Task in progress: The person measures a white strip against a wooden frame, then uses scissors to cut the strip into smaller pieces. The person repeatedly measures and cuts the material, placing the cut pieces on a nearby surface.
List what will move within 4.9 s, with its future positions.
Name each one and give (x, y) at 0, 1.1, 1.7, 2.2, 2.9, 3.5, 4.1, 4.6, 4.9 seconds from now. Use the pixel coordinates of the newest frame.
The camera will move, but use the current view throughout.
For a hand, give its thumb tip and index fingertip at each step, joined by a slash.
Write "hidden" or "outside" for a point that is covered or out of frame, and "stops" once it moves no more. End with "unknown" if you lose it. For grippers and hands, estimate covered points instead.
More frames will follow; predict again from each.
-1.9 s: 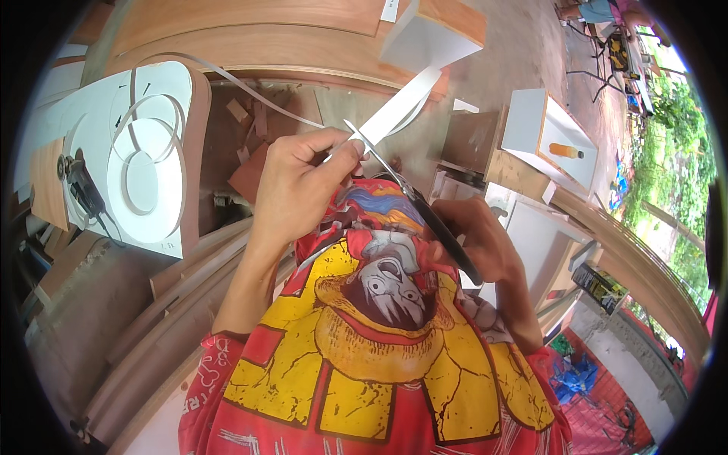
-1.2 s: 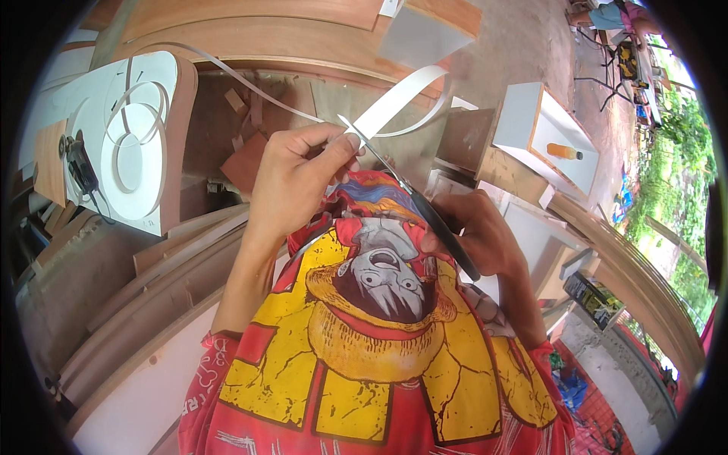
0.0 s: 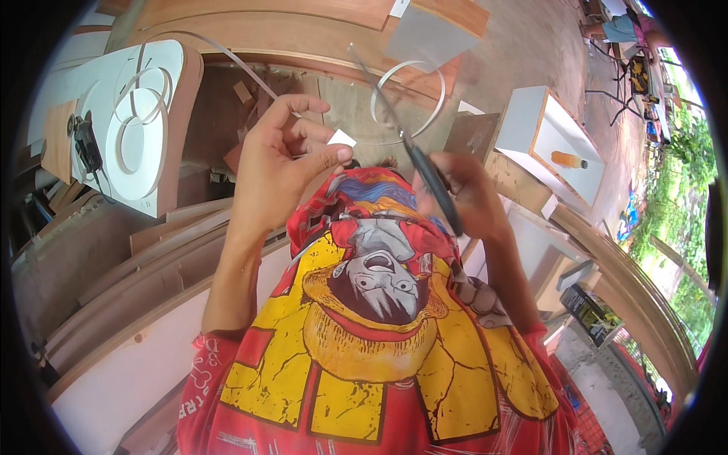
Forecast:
black-handled scissors: (409, 146) (405, 187) (434, 158) (399, 207) (400, 128) (368, 112) (450, 106) (443, 116) (414, 113)
long white edge-banding strip: (432, 118) (432, 118) (432, 118) (416, 125) (321, 167) (304, 167) (290, 87) (325, 83) (318, 98)
short white strip piece: (341, 140) (341, 148) hidden hidden (193, 132) (177, 127) (260, 47) (316, 60) (334, 79)
left hand: (344, 151)/(327, 109) (357, 141)/(321, 98) (362, 134)/(356, 126) (379, 100)/(373, 100) (241, 175)/(238, 168) (222, 173)/(219, 166) (180, 42)/(196, 19) (203, 34)/(213, 14) (220, 39)/(242, 30)
right hand: (413, 205)/(426, 190) (404, 246)/(435, 219) (431, 168)/(419, 183) (381, 210)/(382, 218) (398, 180)/(405, 162) (369, 174)/(382, 157) (342, 169)/(372, 147) (359, 159)/(376, 138) (356, 165)/(369, 147)

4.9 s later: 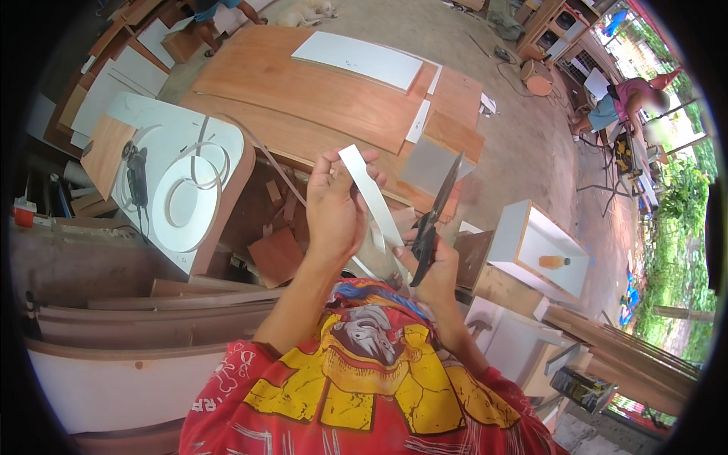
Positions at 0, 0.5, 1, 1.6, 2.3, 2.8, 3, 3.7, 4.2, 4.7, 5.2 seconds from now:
black-handled scissors: (432, 221) (489, 255) (417, 314) (411, 328) (432, 225) (441, 193) (438, 189) (453, 188) (459, 197) (428, 197) (452, 202)
long white edge-banding strip: (378, 207) (453, 240) (405, 266) (414, 272) (382, 218) (392, 201) (393, 202) (395, 179) (405, 167) (393, 184) (391, 194)
short white strip piece: (366, 198) (378, 219) (378, 219) (388, 220) hidden hidden hidden hidden (385, 162) (383, 167) (373, 154)
left hand: (342, 156)/(353, 155) (323, 265)/(324, 259) (367, 255)/(371, 254) (390, 251)/(395, 246) (363, 174)/(372, 157) (356, 130)/(370, 107) (361, 134)/(380, 119) (374, 104)/(388, 93) (377, 110)/(405, 120) (381, 111)/(386, 97) (368, 112)/(365, 100)
right hand: (396, 250)/(404, 241) (467, 271)/(473, 263) (409, 315)/(414, 315) (404, 324)/(407, 326) (393, 246)/(404, 244) (403, 225)/(410, 219) (402, 224)/(409, 217) (404, 216)/(418, 211) (416, 214)/(427, 208) (405, 218)/(411, 207) (404, 222)/(416, 219)

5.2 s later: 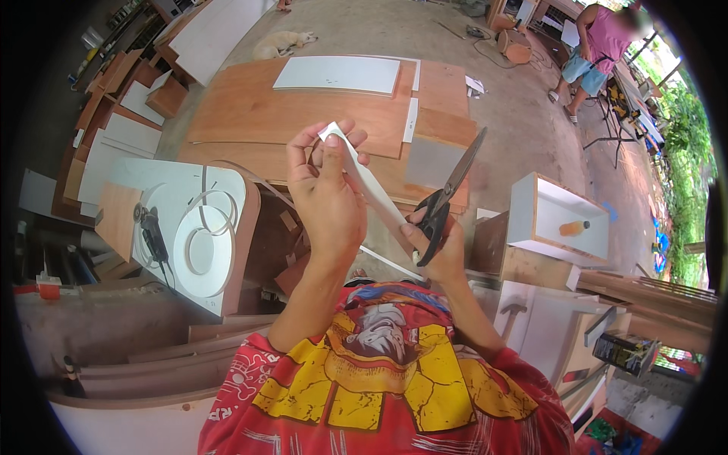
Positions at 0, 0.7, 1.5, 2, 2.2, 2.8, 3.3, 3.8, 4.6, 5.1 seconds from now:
black-handled scissors: (445, 198) (432, 186) (408, 183) (415, 171) (426, 176) (384, 235) (431, 259) (414, 256) stops
long white edge-banding strip: (384, 205) (369, 210) (357, 216) (361, 212) (375, 231) (342, 232) (400, 153) (417, 187) stops
short white strip piece: (354, 173) (314, 171) (303, 185) (305, 187) (323, 203) (339, 198) (357, 193) (378, 211) (378, 213) (375, 220)
left hand: (333, 137)/(328, 126) (258, 131)/(262, 122) (249, 154)/(246, 144) (248, 161)/(250, 153) (271, 170)/(272, 169) (391, 272)/(381, 279) (352, 198)/(359, 211) (372, 217)/(381, 215) (373, 218)/(385, 215) (370, 225)/(381, 225)
right hand: (401, 229)/(413, 223) (410, 236)/(417, 228) (389, 237)/(402, 223) (396, 225)/(408, 216) (406, 235)/(417, 219) (397, 266)/(401, 253) (430, 302)/(438, 287) (413, 295)/(417, 288) (416, 294)/(427, 287) (411, 297)/(411, 278)

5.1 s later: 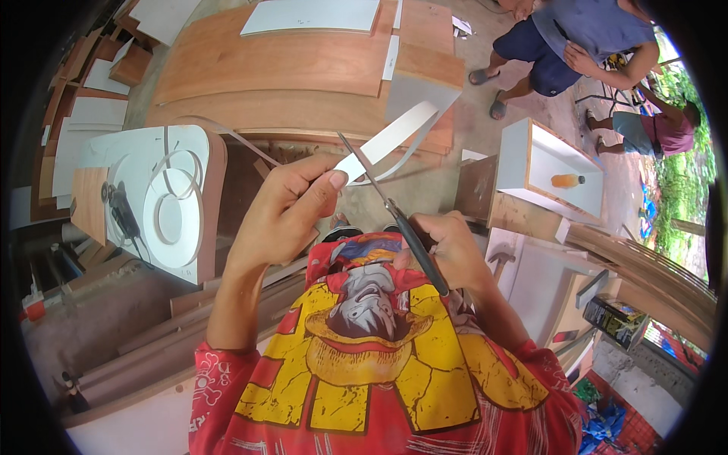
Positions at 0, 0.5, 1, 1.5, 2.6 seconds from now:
black-handled scissors: (395, 212) (393, 217) (372, 234) (372, 221) (419, 211)
long white edge-banding strip: (398, 132) (396, 134) (400, 150) (395, 149) (494, 225)
short white strip piece: (348, 169) (344, 176) (341, 198) (339, 187) (352, 162)
left hand: (341, 176)/(355, 174) (340, 178)/(357, 182) (336, 200)/(341, 214) (334, 190)/(340, 204) (351, 167)/(364, 150)
right hand: (395, 260)/(394, 236) (390, 263)/(402, 249) (371, 276)/(389, 251) (359, 260)/(389, 249) (410, 240)/(417, 243)

